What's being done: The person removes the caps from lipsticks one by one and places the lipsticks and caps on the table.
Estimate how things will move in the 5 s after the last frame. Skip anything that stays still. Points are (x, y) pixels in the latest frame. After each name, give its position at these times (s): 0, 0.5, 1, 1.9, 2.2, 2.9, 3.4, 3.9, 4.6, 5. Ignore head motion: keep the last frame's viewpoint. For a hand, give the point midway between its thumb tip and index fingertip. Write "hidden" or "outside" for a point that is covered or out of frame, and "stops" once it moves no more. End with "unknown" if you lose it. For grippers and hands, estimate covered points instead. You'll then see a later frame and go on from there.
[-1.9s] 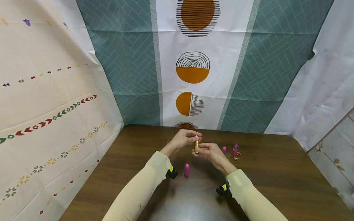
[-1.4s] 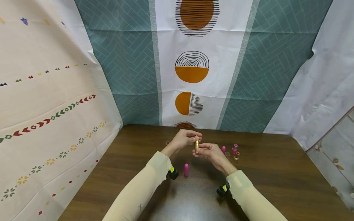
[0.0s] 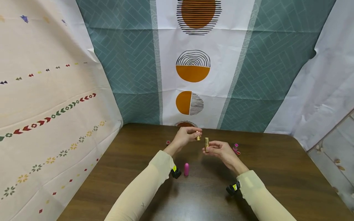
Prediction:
gold lipstick tube: (207, 144) (216, 142) (225, 143) (237, 148) (239, 156) (239, 165) (240, 168) stops
gold lipstick cap: (198, 136) (202, 138) (210, 141) (221, 152) (226, 159) (227, 165) (229, 165) (230, 167) stops
left hand: (199, 132) (205, 135) (214, 138) (225, 149) (229, 157) (231, 167) (232, 167) (234, 169) (233, 160) (224, 144)
right hand: (204, 147) (214, 145) (223, 147) (235, 151) (237, 159) (237, 171) (238, 173) (238, 172) (241, 165) (238, 155)

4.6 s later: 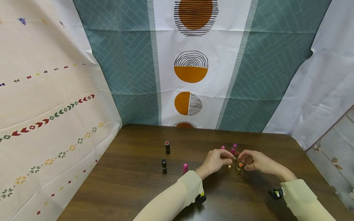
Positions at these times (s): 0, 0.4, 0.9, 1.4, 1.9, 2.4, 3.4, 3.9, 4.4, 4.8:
left hand: (231, 160) (222, 144) (214, 138) (206, 136) (201, 140) (196, 142) (192, 164) (189, 168) (188, 168) (189, 164)
right hand: (240, 165) (236, 155) (231, 140) (225, 138) (221, 140) (214, 145) (203, 157) (198, 162) (195, 165) (192, 167)

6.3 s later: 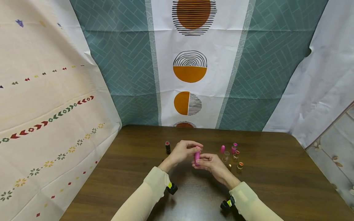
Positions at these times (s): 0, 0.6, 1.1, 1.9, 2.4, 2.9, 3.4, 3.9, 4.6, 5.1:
pink lipstick tube: (197, 163) (198, 159) (198, 158) (207, 154) (210, 143) (210, 135) (211, 137) (208, 139) (206, 144) (206, 146)
pink lipstick cap: (197, 155) (198, 151) (194, 139) (197, 143) (199, 141) (199, 136) (199, 139) (199, 142) (199, 146) (199, 147)
left hand: (200, 149) (200, 144) (195, 132) (197, 137) (200, 135) (201, 131) (201, 135) (201, 138) (200, 143) (201, 145)
right hand: (194, 161) (195, 158) (194, 161) (204, 156) (206, 146) (207, 137) (207, 139) (206, 142) (204, 146) (204, 149)

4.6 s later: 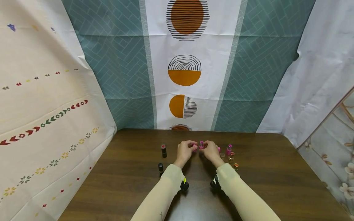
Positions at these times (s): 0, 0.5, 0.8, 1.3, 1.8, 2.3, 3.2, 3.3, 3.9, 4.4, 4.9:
left hand: (196, 145) (196, 147) (197, 148) (197, 146) (194, 140) (195, 134) (191, 135) (188, 137) (172, 153) (165, 164) (163, 167)
right hand: (200, 149) (200, 151) (200, 151) (200, 151) (201, 148) (202, 138) (202, 138) (201, 138) (193, 148) (188, 156) (183, 159)

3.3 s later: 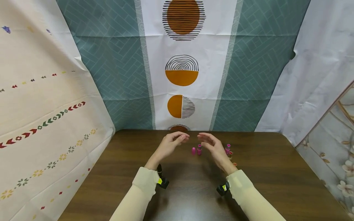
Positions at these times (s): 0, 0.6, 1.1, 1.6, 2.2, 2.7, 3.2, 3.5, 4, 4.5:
black lipstick tube: (160, 174) (160, 174) (160, 174) (160, 174) (161, 176) (163, 173) (168, 171) (172, 168) (177, 163) (182, 163)
black lipstick cap: (159, 168) (159, 168) (159, 168) (159, 167) (160, 165) (162, 164) (166, 162) (170, 159) (176, 155) (181, 154)
left hand: (186, 137) (170, 154) (163, 165) (161, 168) (161, 163) (162, 160) (166, 157) (170, 154) (176, 150) (182, 148)
right hand: (199, 138) (191, 148) (186, 156) (181, 160) (172, 166) (168, 170) (166, 169) (169, 167) (174, 164) (179, 161)

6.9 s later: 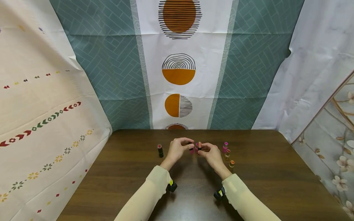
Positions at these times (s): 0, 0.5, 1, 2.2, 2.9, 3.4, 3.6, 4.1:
black lipstick tube: (200, 148) (199, 152) (199, 155) (199, 157) (199, 157) (199, 157) (199, 157) hidden
black lipstick cap: (191, 147) (192, 153) (192, 157) stops
left hand: (192, 144) (194, 151) (195, 155) (193, 151) (188, 139) (182, 133) (178, 130) (168, 133)
right hand: (197, 150) (197, 154) (197, 157) (199, 151) (198, 142) (195, 138) (194, 136) (189, 137)

